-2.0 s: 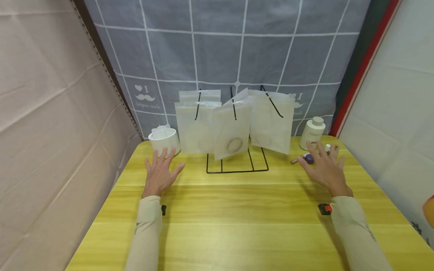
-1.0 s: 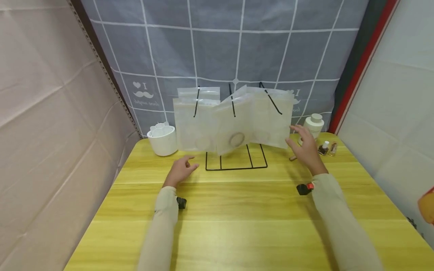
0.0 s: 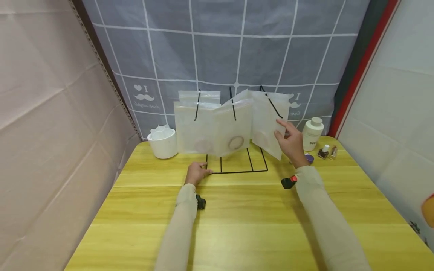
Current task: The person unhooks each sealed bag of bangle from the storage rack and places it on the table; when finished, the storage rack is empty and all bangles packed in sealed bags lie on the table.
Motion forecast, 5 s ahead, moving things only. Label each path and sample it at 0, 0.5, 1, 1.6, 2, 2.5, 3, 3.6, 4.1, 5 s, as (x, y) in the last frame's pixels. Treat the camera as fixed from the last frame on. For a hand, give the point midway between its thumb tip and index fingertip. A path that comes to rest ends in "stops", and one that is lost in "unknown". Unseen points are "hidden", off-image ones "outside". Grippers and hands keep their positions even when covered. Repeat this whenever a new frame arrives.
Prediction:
sealed bag with pink bangle: (269, 124) (272, 128) (279, 141) (319, 164) (353, 207) (360, 204) (360, 204) (366, 213) stops
sealed bag with pale bangle: hidden hidden (270, 113) (270, 113) (270, 113) (270, 113) (270, 113) (270, 113) (268, 120) (268, 126)
right hand: (277, 125) (281, 128) (293, 138) (340, 155) (366, 194) (372, 196) (372, 195) (336, 160) (278, 125) (277, 120)

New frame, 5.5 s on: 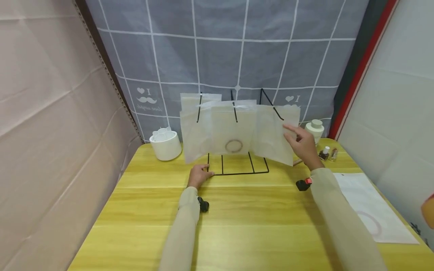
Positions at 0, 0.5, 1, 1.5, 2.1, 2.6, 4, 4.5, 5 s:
sealed bag with pale bangle: (277, 133) (283, 142) (310, 163) (313, 203) (315, 202) stops
sealed bag with dark brown bangle: (233, 130) (233, 130) (233, 130) (233, 130) (233, 130) (233, 130) (235, 133) (237, 140) (240, 146)
right hand: (285, 129) (296, 139) (327, 161) (325, 194) (325, 195) (314, 177) (243, 129) (246, 136) (249, 143)

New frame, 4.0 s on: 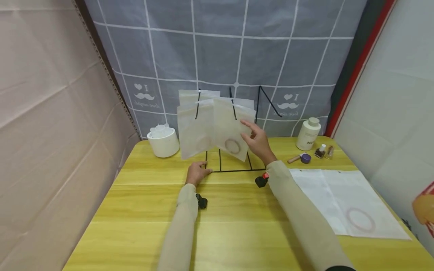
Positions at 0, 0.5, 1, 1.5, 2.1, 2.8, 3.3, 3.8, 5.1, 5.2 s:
sealed bag with dark brown bangle: (233, 130) (235, 137) (239, 143) (246, 159) (271, 202) (272, 201) (271, 203) (273, 199) stops
sealed bag with blue-gray bangle: hidden (237, 123) (237, 123) (237, 123) (237, 123) (237, 123) (237, 123) (237, 123) (238, 130) (238, 132)
right hand: (241, 126) (244, 133) (247, 140) (260, 157) (278, 189) (280, 190) (280, 190) (256, 151) (242, 128) (243, 131)

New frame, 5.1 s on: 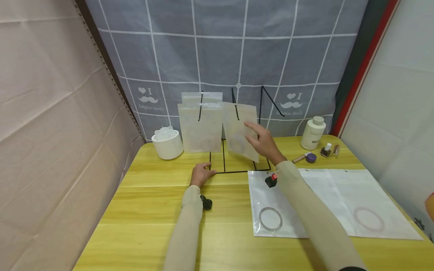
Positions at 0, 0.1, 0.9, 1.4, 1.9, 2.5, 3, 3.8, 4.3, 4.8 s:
sealed bag with blue-gray bangle: (241, 131) (241, 133) (244, 144) (238, 173) (232, 205) stops
left hand: (214, 168) (213, 168) (213, 168) (212, 168) (211, 168) (211, 168) (211, 168) (212, 168) (200, 157) (188, 129)
right hand: (245, 129) (246, 132) (252, 144) (249, 169) (239, 196) (240, 195) (243, 193) (267, 165) stops

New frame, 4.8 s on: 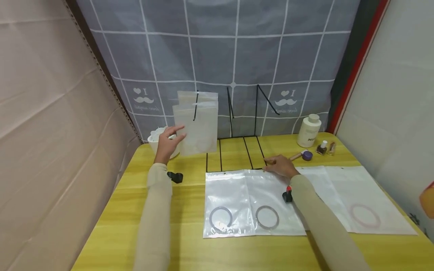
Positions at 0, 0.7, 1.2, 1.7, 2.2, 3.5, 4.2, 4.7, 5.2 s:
sealed bag with light pink bangle: (197, 129) (200, 131) (199, 134) (195, 146) (188, 164) (187, 208) (190, 205) stops
sealed bag with purple bangle: (198, 98) (198, 98) (198, 98) (198, 98) (198, 98) (198, 98) (198, 98) (198, 98) (205, 113)
left hand: (184, 129) (188, 124) (187, 127) (182, 137) (175, 158) (178, 198) (179, 144) (184, 116) (190, 113)

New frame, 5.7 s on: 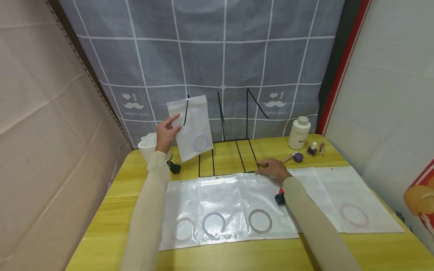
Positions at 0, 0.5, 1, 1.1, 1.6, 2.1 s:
sealed bag with purple bangle: (191, 127) (189, 141) (176, 157) (172, 159) (145, 217) hidden
left hand: (179, 120) (173, 132) (163, 147) (159, 151) (132, 201) unknown

